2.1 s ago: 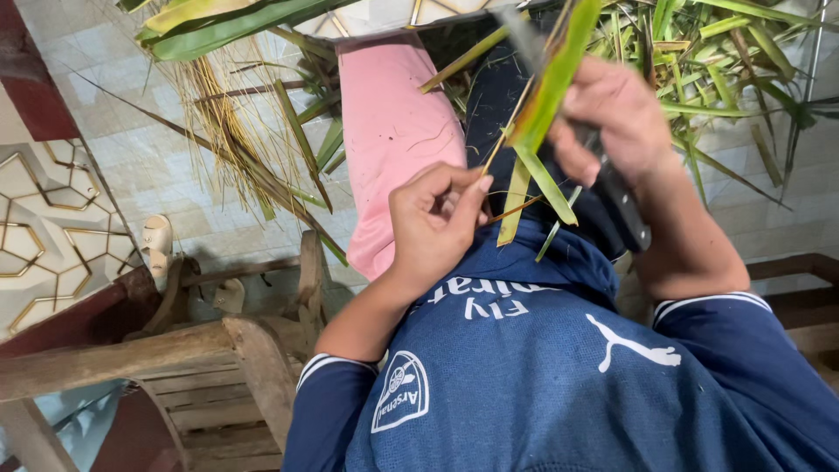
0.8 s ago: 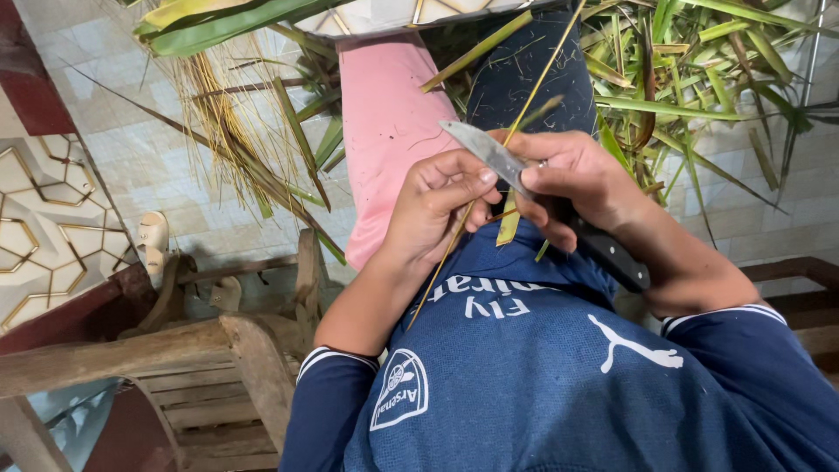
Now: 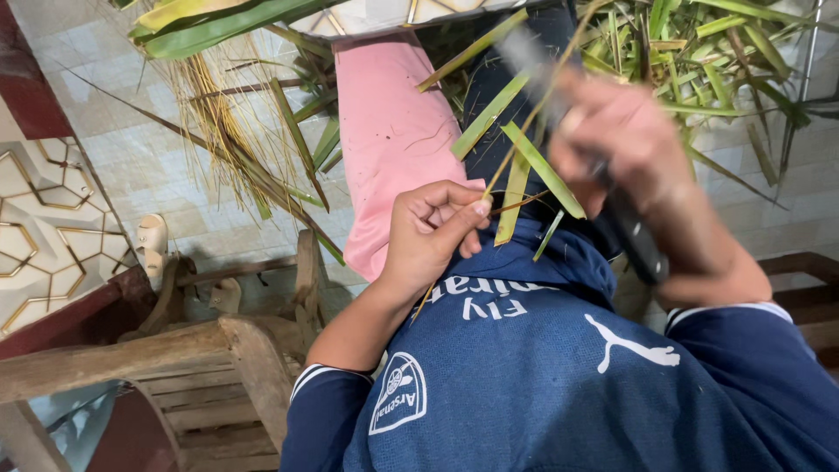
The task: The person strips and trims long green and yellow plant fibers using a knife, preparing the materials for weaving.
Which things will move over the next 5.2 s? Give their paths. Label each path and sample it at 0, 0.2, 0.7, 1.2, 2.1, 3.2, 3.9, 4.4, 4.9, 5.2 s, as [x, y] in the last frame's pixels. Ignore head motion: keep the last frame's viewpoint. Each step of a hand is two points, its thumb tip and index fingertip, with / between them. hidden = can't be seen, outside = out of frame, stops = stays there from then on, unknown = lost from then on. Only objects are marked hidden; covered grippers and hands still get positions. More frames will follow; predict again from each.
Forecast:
black-handled knife: [583, 151] [551, 204] [585, 153] [644, 107] [623, 72] [575, 110] [604, 92] [603, 106] [523, 169] [510, 220]
thin palm leaf midrib: [509, 151] [499, 156] [513, 149] [523, 146] [499, 85] [499, 130] [485, 140] [488, 144] [474, 130] [480, 122]
left hand: [488, 206]/[488, 204] [482, 198]/[483, 198] [482, 217]/[481, 218] [476, 230]/[476, 228] [424, 124]/[427, 113] [486, 174]/[504, 174] [444, 214]/[458, 223] [420, 229]/[439, 220] [425, 219]/[431, 238] [442, 214]/[438, 243]
right hand: [565, 128]/[520, 79] [519, 175]/[483, 171] [571, 122]/[528, 93] [626, 60]/[606, 48] [581, 53]/outside [562, 88]/[529, 22] [584, 42]/outside [580, 66]/[546, 42] [503, 156]/[506, 193] [480, 205]/[440, 170]

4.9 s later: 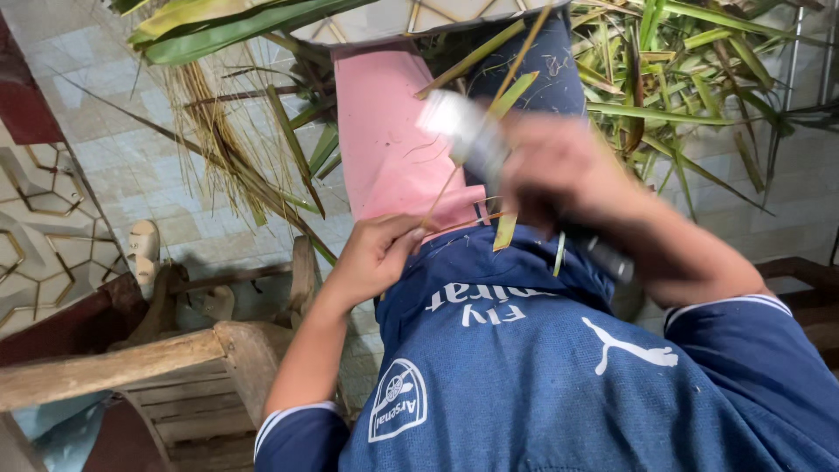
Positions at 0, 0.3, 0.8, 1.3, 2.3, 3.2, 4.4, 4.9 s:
black-handled knife: [524, 177] [510, 226] [540, 183] [635, 95] [586, 143] [551, 174] [634, 114] [671, 95]
thin palm leaf midrib: [475, 138] [480, 130] [488, 150] [489, 139] [493, 150] [480, 163] [490, 141] [491, 144]
left hand: [425, 226]/[432, 245] [442, 221]/[439, 250] [419, 242]/[437, 242] [390, 232]/[402, 224] [456, 206]/[464, 194] [420, 231]/[426, 224] [405, 232]/[412, 229] [382, 237]/[391, 234]
right hand: [504, 164]/[507, 200] [480, 212]/[441, 178] [513, 158]/[490, 155] [622, 47]/[636, 62] [567, 107]/[520, 62] [533, 143]/[512, 107] [622, 74]/[606, 44] [682, 33]/[653, 72]

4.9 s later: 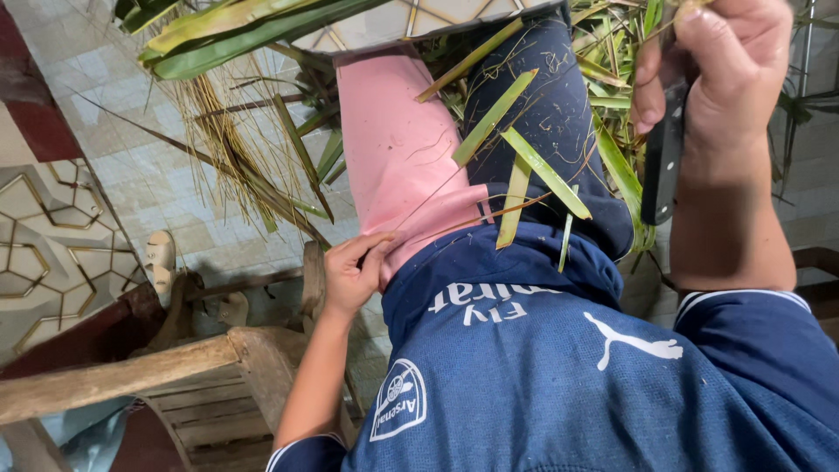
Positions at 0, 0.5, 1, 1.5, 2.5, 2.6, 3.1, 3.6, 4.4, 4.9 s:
black-handled knife: [671, 85] [776, 85] [524, 141] [709, 15] [617, 77] [595, 96] [571, 130] [576, 126] hidden hidden
thin palm leaf midrib: [492, 142] [486, 144] [473, 178] hidden hidden hidden hidden hidden hidden hidden
bunch of long palm leaves: [252, 26] [252, 26] [252, 26] [252, 26] [252, 26] [252, 26] [245, 17] [300, 24] [313, 41] [365, 28]
left hand: [387, 238]/[396, 235] [370, 228]/[377, 223] [423, 210]/[435, 197] [338, 238]/[347, 230] [207, 114]/[173, 105] [241, 81]/[221, 72] [308, 9]/outside [300, 2]/[265, 8] [314, 6]/outside unknown
right hand: [680, 22]/[652, 63] [831, 28]/[790, 38] [499, 159]/[487, 137] outside [625, 35]/[612, 38] [597, 57]/[577, 57] [561, 93]/[563, 103] [570, 90]/[540, 95] [403, 102]/[387, 59] [388, 97]/[393, 110]

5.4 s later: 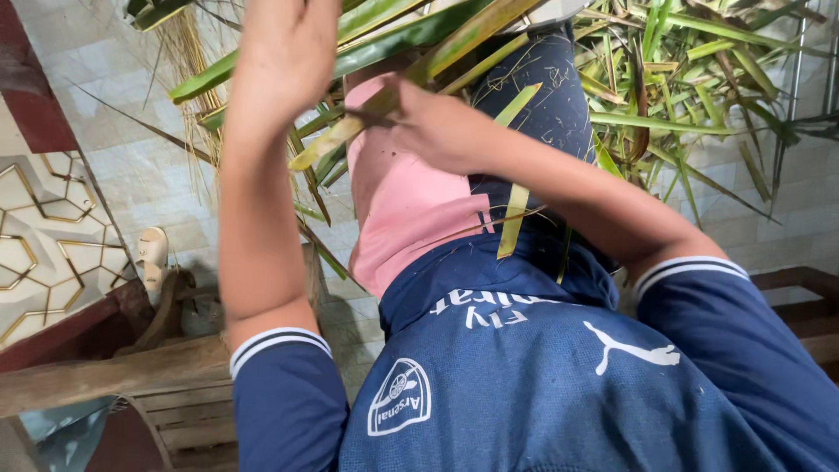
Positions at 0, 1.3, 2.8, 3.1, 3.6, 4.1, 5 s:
black-handled knife: hidden [558, 192] [547, 180] [579, 143] [597, 121] [620, 120] [588, 129]
bunch of long palm leaves: [367, 52] [353, 85] stops
yellow-green palm leaf with midrib: hidden [521, 72] [556, 86] [573, 92] [567, 103] [547, 119] [524, 133]
right hand: [396, 131]/[386, 122] [530, 156]/[502, 103] [547, 146]/[527, 143] [571, 111]/[557, 108] [588, 77]/[578, 78] [618, 56]/[611, 60] [574, 97]/[559, 83]

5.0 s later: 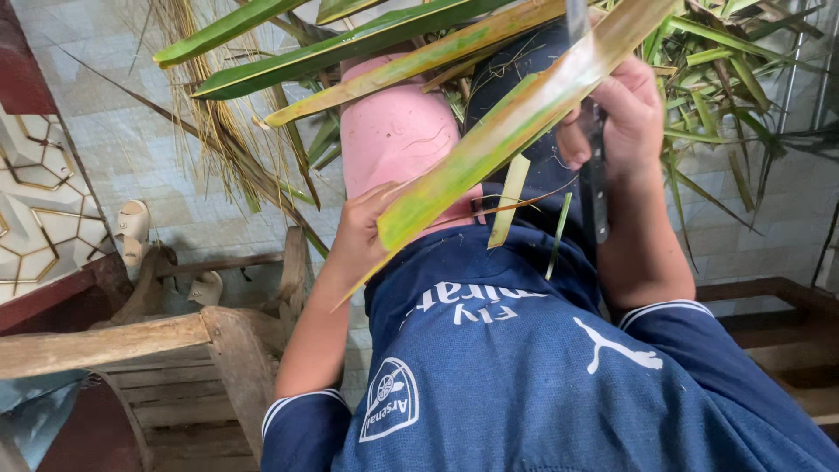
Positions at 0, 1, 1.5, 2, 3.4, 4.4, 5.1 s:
black-handled knife: [590, 118] [547, 130] [557, 132] [565, 142] [572, 130] [613, 131] [614, 126]
yellow-green palm leaf with midrib: [524, 118] [490, 124] [513, 136] [529, 136] [543, 136] [543, 142] [543, 147]
left hand: [409, 220]/[422, 184] [444, 187]/[443, 165] [438, 174]/[447, 161] [468, 159]/[481, 153] [494, 178]/[506, 162] [459, 179]/[470, 169] [451, 178]/[462, 173]
right hand: [578, 84]/[564, 68] [544, 95]/[537, 54] [554, 94]/[538, 98] [545, 110]/[536, 122] [567, 106]/[555, 123] [621, 87]/[596, 71] [621, 88]/[596, 46]

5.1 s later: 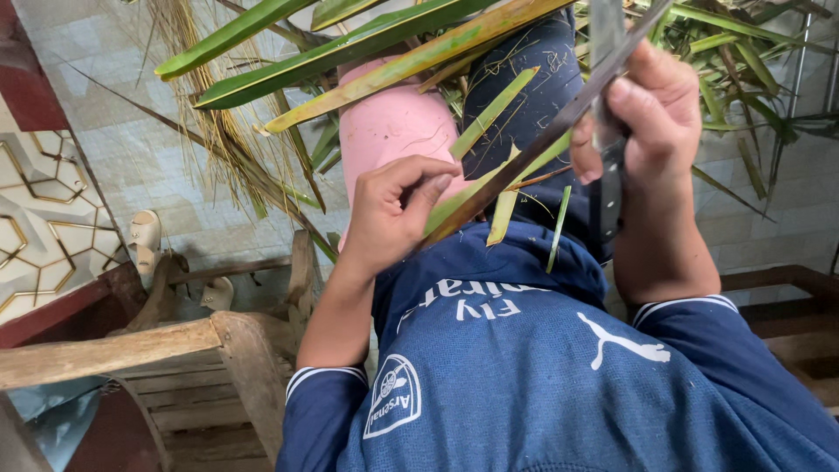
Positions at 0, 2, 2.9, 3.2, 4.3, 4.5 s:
black-handled knife: [607, 121] [707, 38] [557, 154] [616, 126] [592, 135] [579, 145]
yellow-green palm leaf with midrib: [537, 144] [490, 79] [518, 117] [514, 122] [502, 125] [502, 123]
left hand: [448, 178]/[458, 173] [441, 126]/[441, 119] [486, 146]/[489, 171] [473, 169]/[475, 178] [451, 183]/[451, 181] [442, 189]/[442, 191]
right hand: [613, 82]/[586, 42] outside/[717, 7] [551, 119]/[520, 65] [595, 83]/[596, 91] [580, 95]/[550, 45] [572, 106]/[558, 58]

